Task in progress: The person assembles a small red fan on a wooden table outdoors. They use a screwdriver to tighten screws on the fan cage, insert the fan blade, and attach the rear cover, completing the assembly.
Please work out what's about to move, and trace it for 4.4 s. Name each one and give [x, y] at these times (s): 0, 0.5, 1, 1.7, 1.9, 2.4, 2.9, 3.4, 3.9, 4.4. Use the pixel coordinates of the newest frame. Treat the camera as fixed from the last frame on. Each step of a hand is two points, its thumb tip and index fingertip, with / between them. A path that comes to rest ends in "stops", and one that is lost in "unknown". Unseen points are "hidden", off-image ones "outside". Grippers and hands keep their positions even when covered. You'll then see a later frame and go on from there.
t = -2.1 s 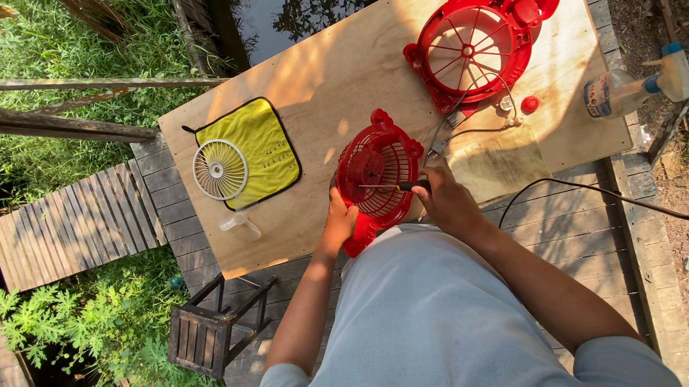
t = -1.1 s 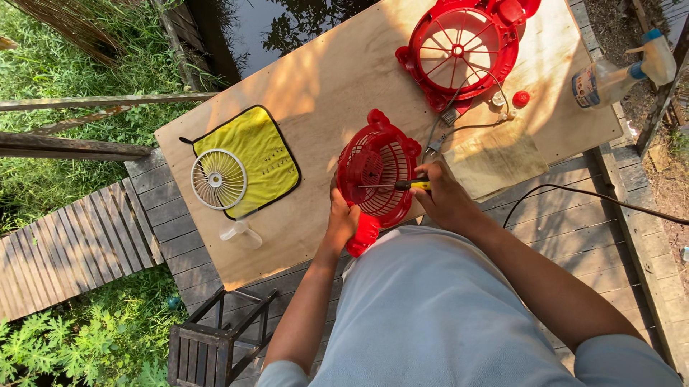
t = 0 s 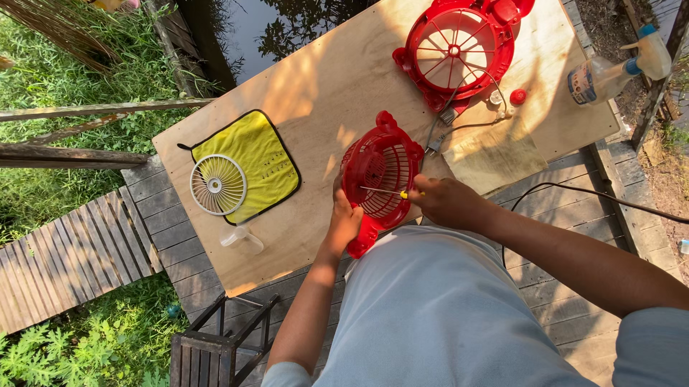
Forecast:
red fan cage with fine grille: [380, 178] [380, 179] [380, 180] [376, 181] [376, 181] [379, 180] [380, 178] [359, 183] [350, 181] [350, 181]
black and yellow screwdriver: [402, 193] [402, 194] [402, 192] [400, 199] [397, 198] [399, 196] [395, 196] [409, 199] [400, 204] [393, 215]
left hand: [355, 208]/[343, 171] [357, 207]/[343, 172] [358, 209]/[346, 171] [352, 211]/[338, 172] [352, 210]/[340, 172] [356, 210]/[343, 173] [357, 206]/[349, 190] [336, 211]/[322, 183] [297, 179]/[295, 184] [298, 174]/[297, 178]
right hand: [421, 208]/[415, 194] [419, 207]/[418, 199] [423, 207]/[412, 193] [419, 209]/[413, 196] [417, 217]/[418, 211] [415, 207]/[414, 196] [407, 205]/[410, 194] [432, 215]/[423, 200] [418, 226]/[414, 211] [408, 239]/[407, 221]

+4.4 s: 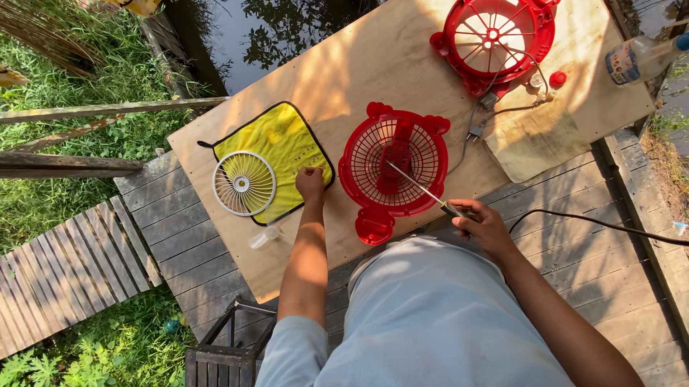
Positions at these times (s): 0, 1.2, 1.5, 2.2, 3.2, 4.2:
black and yellow screwdriver: [436, 199] [411, 209] [416, 209] [426, 212] [429, 214] [457, 202]
small metal screw: hidden [343, 185] [349, 187] [361, 195] [373, 199] [398, 183]
left hand: [320, 168]/[318, 172] [340, 187]/[335, 184] [345, 187]/[337, 183] [353, 193]/[357, 189] [374, 200]/[377, 194] [366, 191]/[358, 185]
right hand: [455, 221]/[450, 204] [438, 228]/[428, 211] [442, 226]/[432, 209] [450, 231]/[443, 212] [457, 230]/[444, 215] [489, 218]/[478, 203]

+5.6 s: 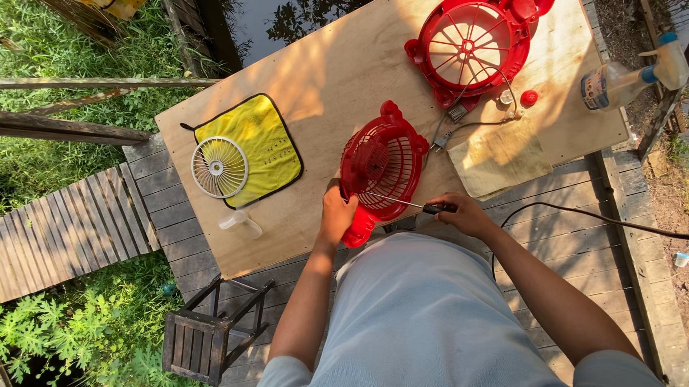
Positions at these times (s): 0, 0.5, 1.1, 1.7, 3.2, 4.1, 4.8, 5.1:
red fan cage with fine grille: [381, 170] [382, 169] [381, 170] [383, 171] [383, 174] [360, 173] [352, 170] [353, 170]
black and yellow screwdriver: [418, 206] [417, 206] [416, 205] [417, 205] [413, 213] [406, 212] stops
left hand: [353, 194]/[346, 185] [354, 194]/[347, 188] [353, 197]/[344, 202] [354, 195]/[349, 186] [356, 197]/[351, 189] [333, 200]/[321, 187] [343, 207]/[355, 198] [347, 192]/[351, 188]
right hand: [436, 218]/[428, 205] [436, 217]/[428, 204] [435, 216]/[428, 204] [436, 217]/[428, 203] [430, 221]/[422, 212] [424, 221]/[417, 212] [424, 224]/[416, 211] [429, 220]/[422, 209]

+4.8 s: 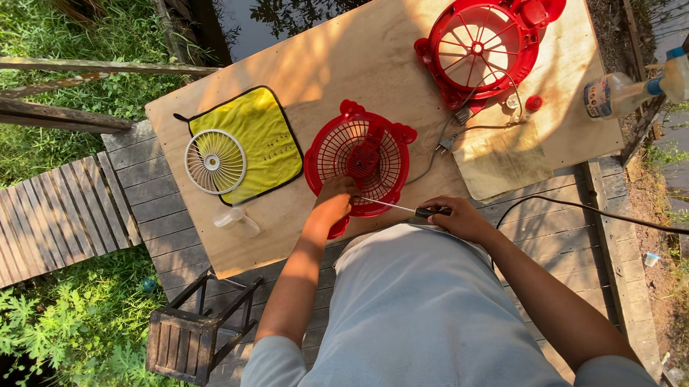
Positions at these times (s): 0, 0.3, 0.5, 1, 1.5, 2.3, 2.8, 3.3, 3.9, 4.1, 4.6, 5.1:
red fan cage with fine grille: [357, 166] [357, 165] [357, 165] [355, 166] [353, 172] [354, 172] [352, 179] [357, 171] [356, 170] [362, 170] [380, 169] [384, 167]
black and yellow screwdriver: [411, 210] [415, 206] [417, 203] [421, 201] [421, 200] [419, 203] [418, 203] [416, 206] [418, 202] [419, 198] [419, 205] [413, 216]
left hand: [348, 203]/[359, 194] [351, 187]/[354, 184] [349, 187]/[356, 182] [347, 188]/[352, 187] [349, 189]/[352, 190] [353, 194]/[354, 190] [351, 193]/[352, 193] [353, 191]/[355, 190] [323, 186]/[299, 174] [340, 198]/[323, 169] [356, 198]/[345, 181] [357, 197]/[352, 206]

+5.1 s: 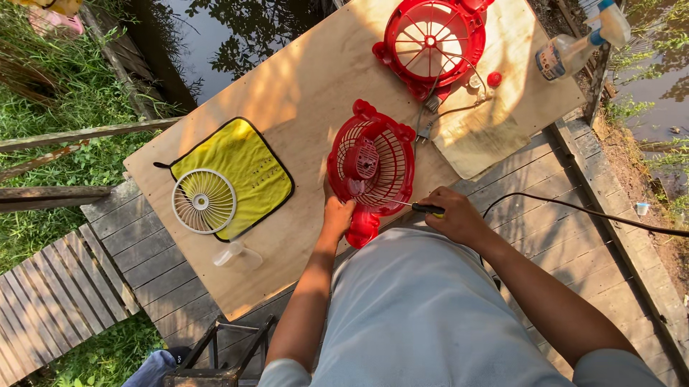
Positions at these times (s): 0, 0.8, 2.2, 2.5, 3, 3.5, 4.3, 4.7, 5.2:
red fan cage with fine grille: [371, 168] [372, 168] [380, 176] [380, 172] [378, 166] [382, 167] [394, 167] [385, 169] [374, 169]
black and yellow screwdriver: [410, 204] [409, 204] [409, 205] [407, 210] [413, 191] [418, 186] [433, 181] [422, 186] [409, 187]
left hand: [351, 202]/[348, 212] [352, 201]/[350, 209] [360, 208]/[344, 175] [359, 207]/[344, 178] [361, 205]/[340, 178] [367, 205]/[344, 176] [385, 206]/[359, 180] [374, 207]/[351, 183] [359, 206]/[340, 188]
right hand: [428, 217]/[418, 202] [426, 217]/[418, 203] [430, 208]/[428, 204] [424, 224]/[423, 201] [427, 199]/[425, 184] [434, 186]/[432, 169] [452, 182]/[448, 155] [439, 188]/[433, 156] [424, 189]/[422, 174]

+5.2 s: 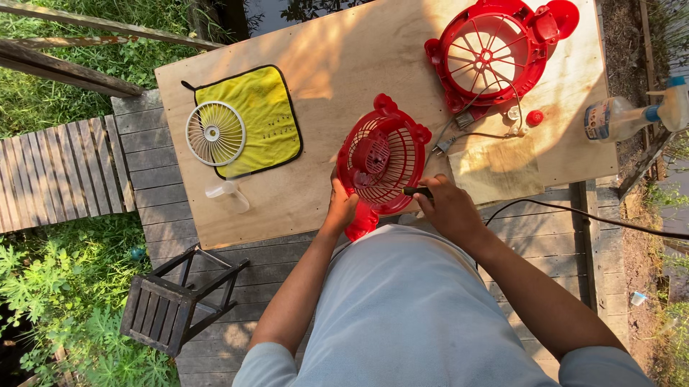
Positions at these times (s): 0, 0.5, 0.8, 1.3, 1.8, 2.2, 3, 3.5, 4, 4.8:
black and yellow screwdriver: [404, 190] [401, 193] [394, 191] [395, 192] [402, 196] [401, 200] [392, 195] [392, 199] [388, 196] [395, 195]
left hand: [354, 192]/[342, 168] [351, 191]/[341, 165] [351, 189]/[342, 169] [349, 189]/[345, 174] [351, 190]/[345, 154] [352, 192]/[342, 160] [348, 193]/[337, 159] [349, 190]/[338, 159] [347, 189]/[340, 161] [345, 189]/[341, 154]
right hand: [417, 198]/[421, 182] [414, 203]/[421, 186] [402, 201]/[416, 195] [406, 202]/[414, 186] [415, 213]/[415, 197] [415, 218]/[413, 203] [405, 208]/[404, 192] [406, 214]/[400, 200] [402, 208]/[399, 198] [406, 199]/[405, 197]

